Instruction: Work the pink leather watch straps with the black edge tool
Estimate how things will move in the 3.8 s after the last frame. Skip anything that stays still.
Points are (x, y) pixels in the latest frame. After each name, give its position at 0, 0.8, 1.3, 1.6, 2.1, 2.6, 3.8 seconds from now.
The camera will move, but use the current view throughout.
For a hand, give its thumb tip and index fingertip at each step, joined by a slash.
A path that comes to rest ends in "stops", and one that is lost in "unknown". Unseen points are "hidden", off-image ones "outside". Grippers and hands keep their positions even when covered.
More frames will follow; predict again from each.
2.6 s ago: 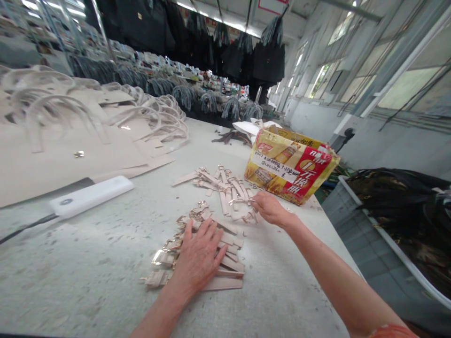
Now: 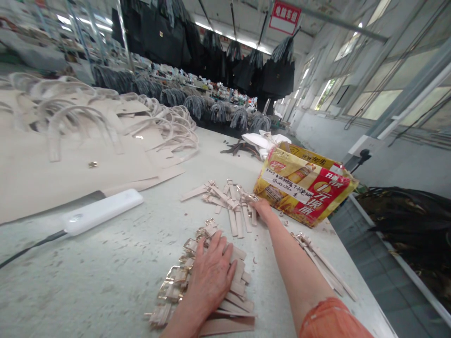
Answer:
pink leather buckle strap: (252, 204) (234, 263) hidden hidden hidden hidden hidden
bunch of pink leather straps: (235, 220) (235, 220) (236, 214) (242, 209) (249, 206) (244, 231) hidden
left hand: (233, 256)/(232, 247) (233, 247)/(239, 233) (234, 248)/(234, 236) (233, 248)/(234, 236) (233, 247)/(235, 232) (233, 246)/(235, 227) (241, 249)/(237, 244)
right hand: (249, 200)/(253, 199) (233, 262)/(220, 248) (234, 222)/(242, 213) (240, 214)/(244, 210) (249, 204)/(255, 209) (238, 237)/(244, 240) (238, 203)/(234, 202)

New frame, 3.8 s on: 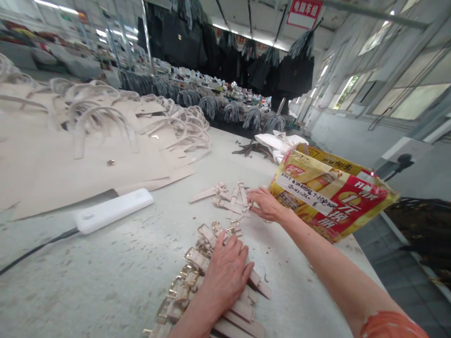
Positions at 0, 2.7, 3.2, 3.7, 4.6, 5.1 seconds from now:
bunch of pink leather straps: (223, 199) hidden hidden (233, 190) (238, 230) hidden
left hand: (251, 262)/(247, 255) (252, 264)/(249, 255) (252, 263)/(248, 254) (251, 263)/(248, 255) (244, 255)/(255, 233) (243, 255)/(247, 243)

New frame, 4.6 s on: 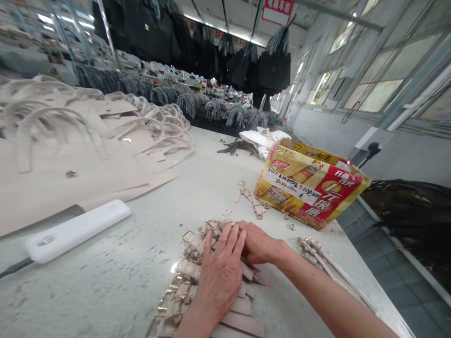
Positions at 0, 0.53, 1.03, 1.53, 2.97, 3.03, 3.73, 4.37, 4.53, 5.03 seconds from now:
small bunch of pink buckle straps: (252, 202) (253, 204) (247, 208) (243, 211) (229, 188) (231, 191) (246, 239) stops
small strap keeper loops: hidden hidden hidden hidden (266, 206) (266, 206) (266, 206) (263, 207) (254, 198) (241, 184)
left hand: (237, 256)/(246, 232) (236, 256)/(240, 243) stops
right hand: (240, 255)/(228, 241) (254, 208)/(252, 204) (250, 204)/(249, 199) (254, 206)/(247, 205) (232, 195)/(236, 190) (234, 197)/(238, 192) (261, 238)/(255, 217) (260, 210)/(263, 207) (253, 203)/(254, 201) (237, 187)/(238, 182)

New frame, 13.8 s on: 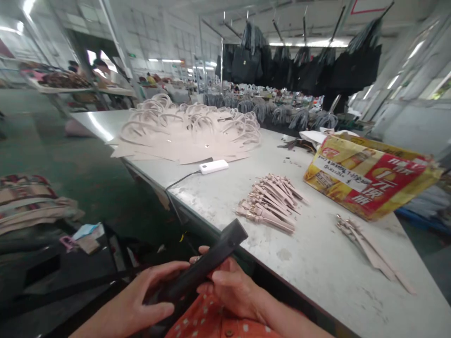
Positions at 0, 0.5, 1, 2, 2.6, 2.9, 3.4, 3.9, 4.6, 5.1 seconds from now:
black edge tool: (204, 266) (235, 229) (231, 224) hidden (224, 226) (228, 234) (240, 233) (243, 230) (244, 232) (240, 235)
pink leather buckle strap: (268, 223) (268, 223) (268, 223) (268, 223) (275, 215) (279, 222) (285, 221) stops
left hand: (172, 302)/(187, 266) (209, 271)/(219, 257) (230, 274)/(234, 267) unknown
right hand: (210, 284)/(201, 254) (227, 237)/(225, 232) (230, 221)/(230, 223) (238, 244)/(236, 240) (259, 229)/(259, 226) (267, 242)/(264, 238) (269, 244)/(265, 245) (268, 245)/(269, 243) (273, 247)/(269, 246) (268, 244)/(267, 244)

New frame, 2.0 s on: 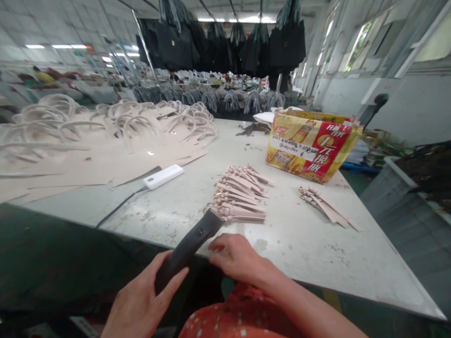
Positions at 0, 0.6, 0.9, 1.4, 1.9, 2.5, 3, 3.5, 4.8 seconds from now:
black edge tool: hidden (190, 246) (197, 252) (212, 244) (214, 240) (216, 242) (212, 247) (217, 244) (211, 246)
pink leather buckle strap: (240, 219) (236, 222) (242, 232) (248, 230) stops
right hand: (208, 261)/(207, 256) (232, 231)/(232, 227) (242, 242)/(239, 238) (246, 242)/(242, 244) (245, 244)/(246, 241) (250, 244)/(245, 244) (244, 243)/(244, 243) (248, 245)/(247, 243) (247, 242)/(244, 243)

